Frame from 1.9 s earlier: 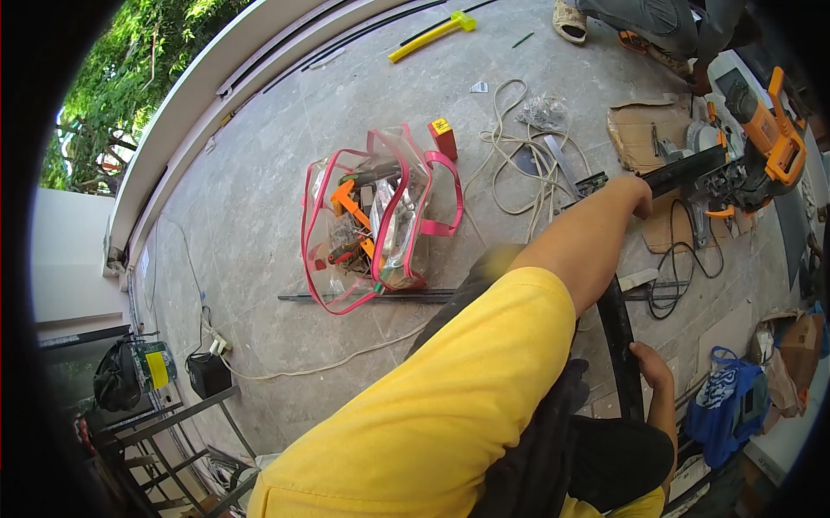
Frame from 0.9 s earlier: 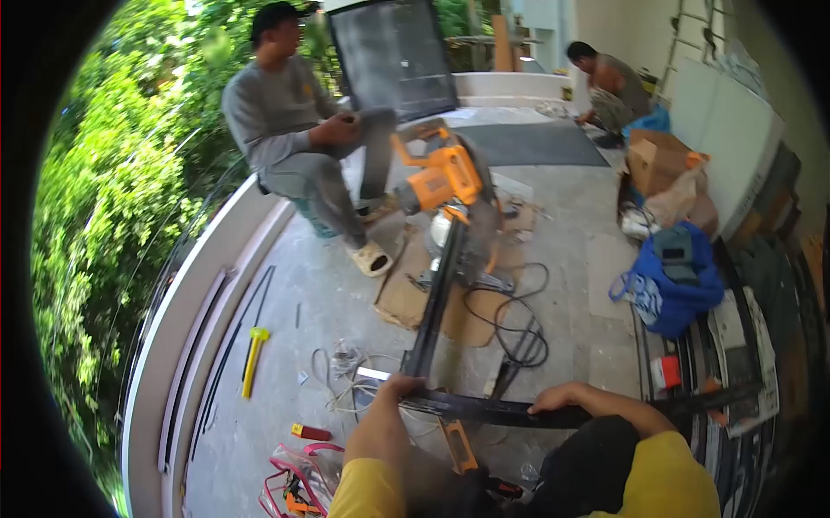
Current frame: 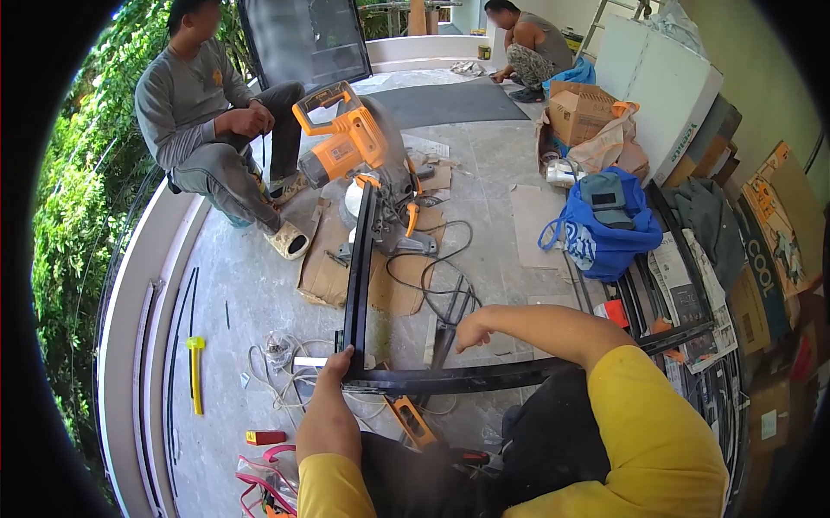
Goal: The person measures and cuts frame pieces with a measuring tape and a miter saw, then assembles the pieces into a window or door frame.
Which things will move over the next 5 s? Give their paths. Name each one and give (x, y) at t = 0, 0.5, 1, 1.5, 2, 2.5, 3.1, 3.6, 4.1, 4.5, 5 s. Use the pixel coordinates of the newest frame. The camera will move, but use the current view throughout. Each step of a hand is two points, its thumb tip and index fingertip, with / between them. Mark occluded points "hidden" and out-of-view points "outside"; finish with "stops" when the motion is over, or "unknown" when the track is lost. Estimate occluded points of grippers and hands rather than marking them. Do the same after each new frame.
black aluminum window frame: (499, 377) (503, 377) (502, 378) (498, 378) (499, 377) (480, 376) (463, 376) (488, 374) (492, 372) (491, 373) (485, 375)
yellow measuring tape: hidden hidden (313, 267) (313, 267) (313, 267) (313, 267) (323, 311) (336, 285) (342, 274) (338, 269) (296, 273)
left hand: (350, 345)/(348, 358) (356, 350)/(347, 359) (379, 343)/(364, 349) (381, 345)/(366, 352) (390, 346)/(373, 354) (437, 362)/(421, 360) (322, 380)/(323, 384) (322, 365)/(334, 377) (337, 375)/(341, 374) (338, 372)/(341, 374) (311, 357)/(302, 358)
right hand: (457, 354)/(470, 345) (433, 389)/(444, 374) (432, 389)/(446, 377) (433, 389)/(444, 382) (433, 390)/(442, 382) (432, 387)/(439, 371) stops

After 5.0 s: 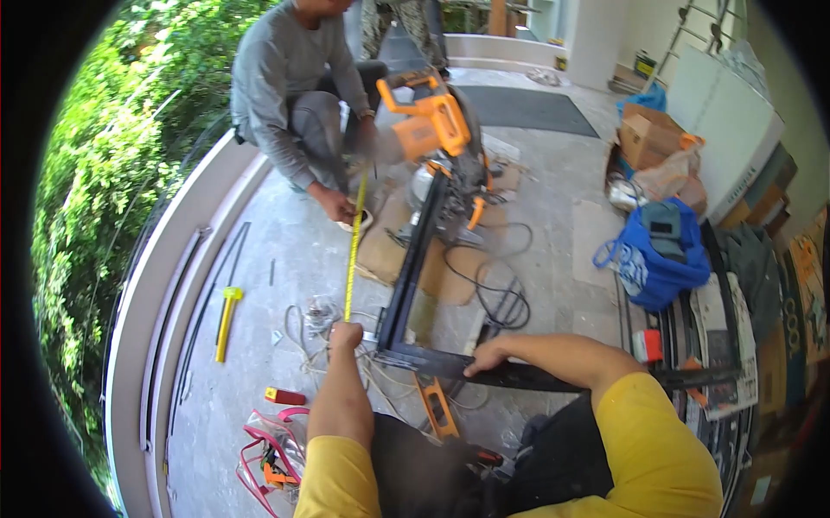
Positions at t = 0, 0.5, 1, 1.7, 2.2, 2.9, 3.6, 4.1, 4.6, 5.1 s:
yellow measuring tape: (354, 243) (362, 156) hidden hidden hidden hidden hidden hidden hidden hidden
left hand: (351, 329)/(341, 328) (389, 338)/(378, 342) (389, 335)/(378, 344) stops

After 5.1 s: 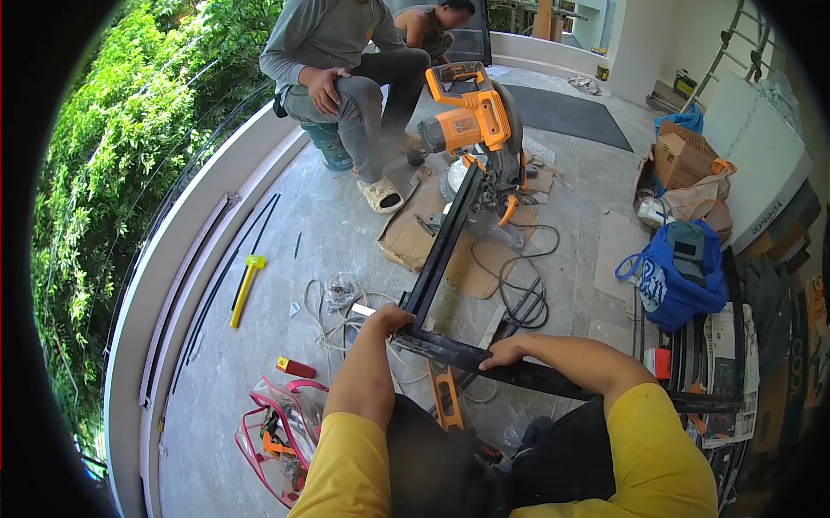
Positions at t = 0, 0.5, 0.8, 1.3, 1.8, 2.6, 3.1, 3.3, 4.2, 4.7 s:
left hand: (415, 319)/(400, 324) (415, 318)/(400, 326) (413, 317)/(399, 325) (414, 319)/(400, 328) (415, 318)/(401, 322) (414, 320)/(400, 325) (414, 319)/(400, 327) (414, 317)/(398, 317) outside/(675, 502) (475, 375)/(474, 357)

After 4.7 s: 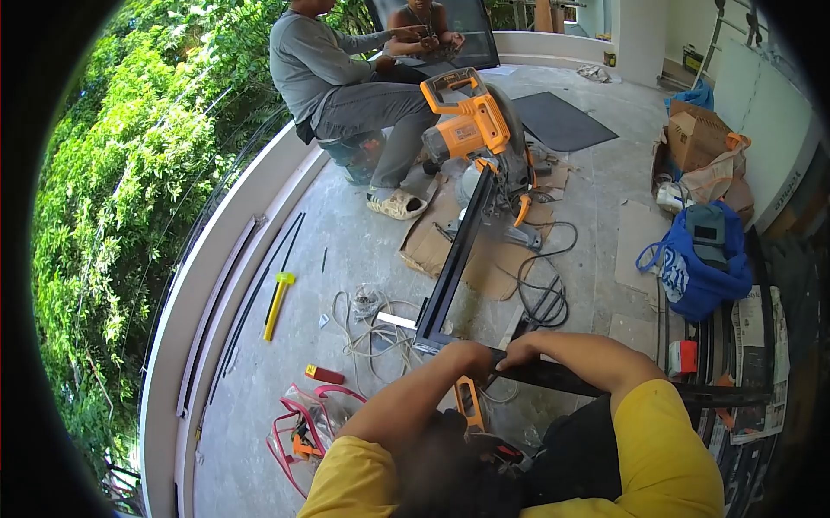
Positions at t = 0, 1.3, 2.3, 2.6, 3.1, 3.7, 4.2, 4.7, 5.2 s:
black aluminum window frame: (547, 376) (550, 378) (547, 378) (549, 377) (549, 377) (548, 376) (549, 377) (562, 383) (567, 378)
left hand: (487, 375)/(487, 358) (509, 369)/(509, 343) (511, 370)/(510, 344) (510, 371)/(510, 344) (510, 370)/(510, 345) (489, 490)/(509, 483) (520, 456)/(524, 460) (524, 404)/(530, 379) (521, 392)/(526, 369)

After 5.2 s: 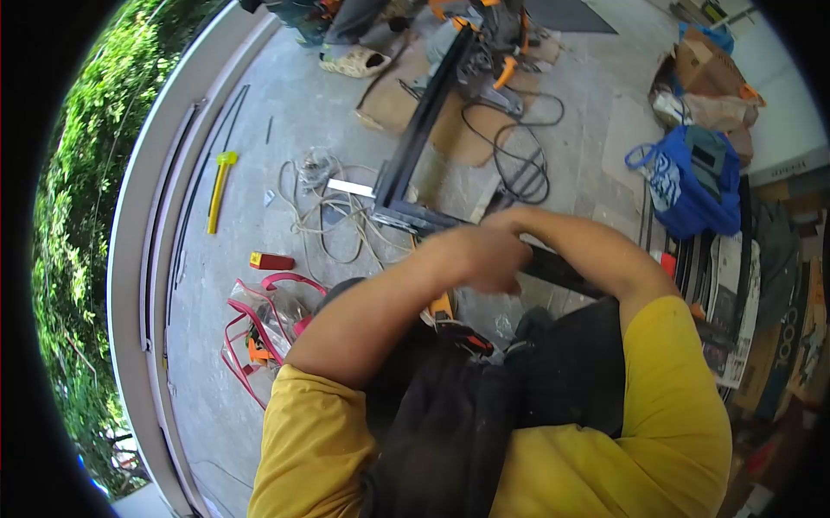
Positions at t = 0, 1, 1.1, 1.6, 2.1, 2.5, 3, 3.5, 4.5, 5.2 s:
black aluminum window frame: (545, 265) (519, 262) (521, 260) (518, 262) (526, 261) stops
dark metal scissors: hidden hidden hidden (257, 327) (206, 324) (174, 66) hidden hidden hidden hidden
left hand: (511, 282)/(516, 251) (430, 229)/(424, 218) (343, 236)/(343, 223) (291, 333)/(290, 326) (187, 323)/(197, 334) (151, 105)/(158, 101) unknown

